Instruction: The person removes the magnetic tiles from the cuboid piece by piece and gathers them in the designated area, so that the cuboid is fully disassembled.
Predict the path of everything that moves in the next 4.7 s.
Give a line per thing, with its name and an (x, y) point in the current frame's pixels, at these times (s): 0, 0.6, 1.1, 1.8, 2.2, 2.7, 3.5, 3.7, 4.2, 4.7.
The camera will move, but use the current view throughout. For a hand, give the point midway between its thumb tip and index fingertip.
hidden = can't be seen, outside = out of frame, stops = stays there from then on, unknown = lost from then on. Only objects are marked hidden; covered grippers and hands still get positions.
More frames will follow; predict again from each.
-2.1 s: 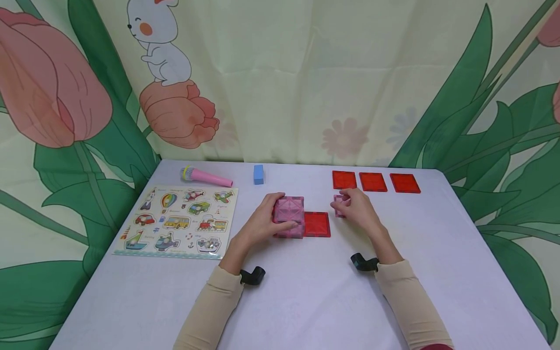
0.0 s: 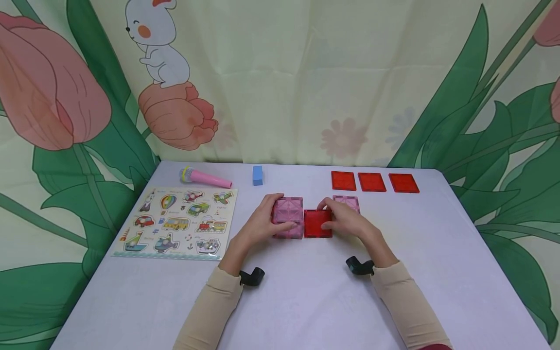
red square magnetic tile: (318, 224) (323, 215) (344, 200) (371, 196) (378, 201) (378, 207) stops
right hand: (323, 219) (330, 213) (354, 196) (383, 188) (391, 193) (390, 204) (389, 210) (388, 210) (390, 207) (385, 191)

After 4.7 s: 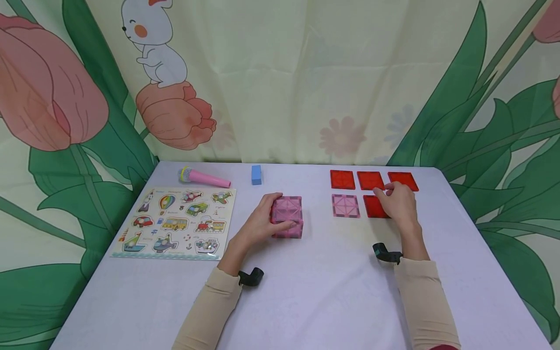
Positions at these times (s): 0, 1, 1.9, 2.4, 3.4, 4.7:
right hand: (385, 189) (374, 182) (323, 197) (305, 206) (299, 209) (298, 208)

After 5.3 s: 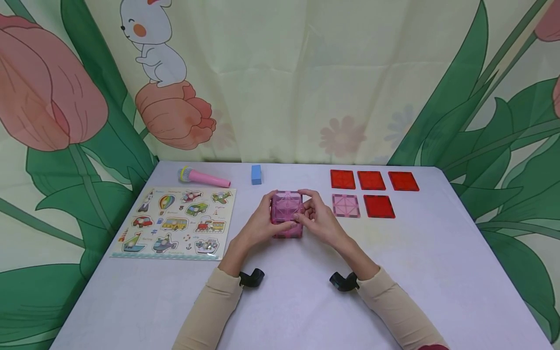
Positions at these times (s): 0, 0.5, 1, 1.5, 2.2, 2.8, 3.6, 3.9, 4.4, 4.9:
pink square magnetic tile: (287, 205) (288, 205) (301, 191) (327, 177) (365, 170) (399, 175) (413, 195) (412, 203) stops
right hand: (300, 205) (301, 209) (314, 196) (340, 181) (380, 169) (416, 172) (432, 195) (431, 203) (427, 211) (425, 214)

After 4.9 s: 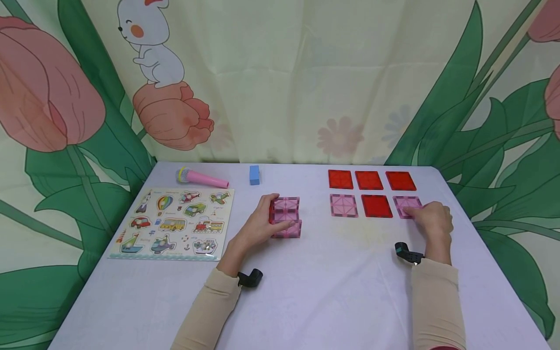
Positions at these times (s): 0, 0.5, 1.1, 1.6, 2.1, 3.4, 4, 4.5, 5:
left hand: (289, 209) (289, 209) (288, 209) (288, 209) (288, 209) (279, 202) stops
right hand: (421, 213) (424, 203) (420, 188) (411, 178) (394, 175) (339, 187) (310, 206) (295, 222) (295, 229)

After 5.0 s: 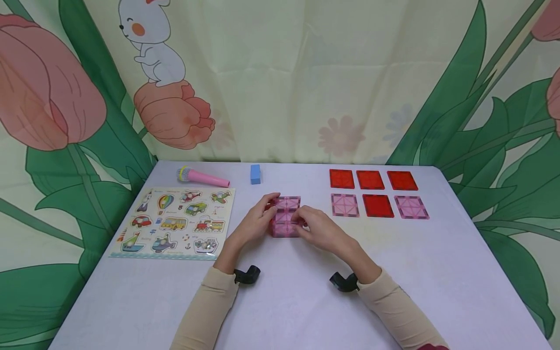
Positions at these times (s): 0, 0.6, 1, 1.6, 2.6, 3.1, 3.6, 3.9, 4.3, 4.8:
pink square magnetic tile: (286, 228) (286, 230) (286, 231) (287, 231) (306, 224) (319, 217) (328, 218) (329, 219) (331, 223) (334, 228)
right hand: (296, 228) (297, 233) (296, 234) (298, 237) (314, 222) (328, 214) (337, 212) (337, 214) (339, 217) (343, 220)

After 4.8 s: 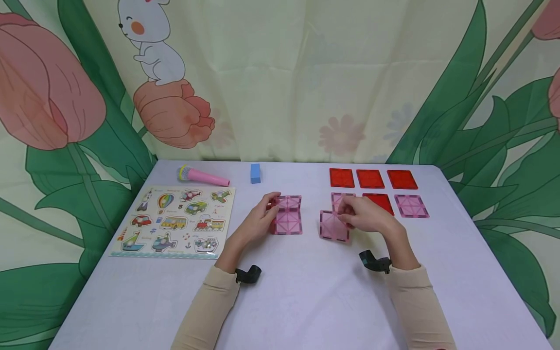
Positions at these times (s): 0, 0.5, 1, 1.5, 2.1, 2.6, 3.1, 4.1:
pink square magnetic tile: (334, 227) (347, 231) (349, 234) stops
right hand: (343, 219) (354, 224) (356, 226) (356, 226) (351, 214) (340, 211) (329, 210) (323, 209)

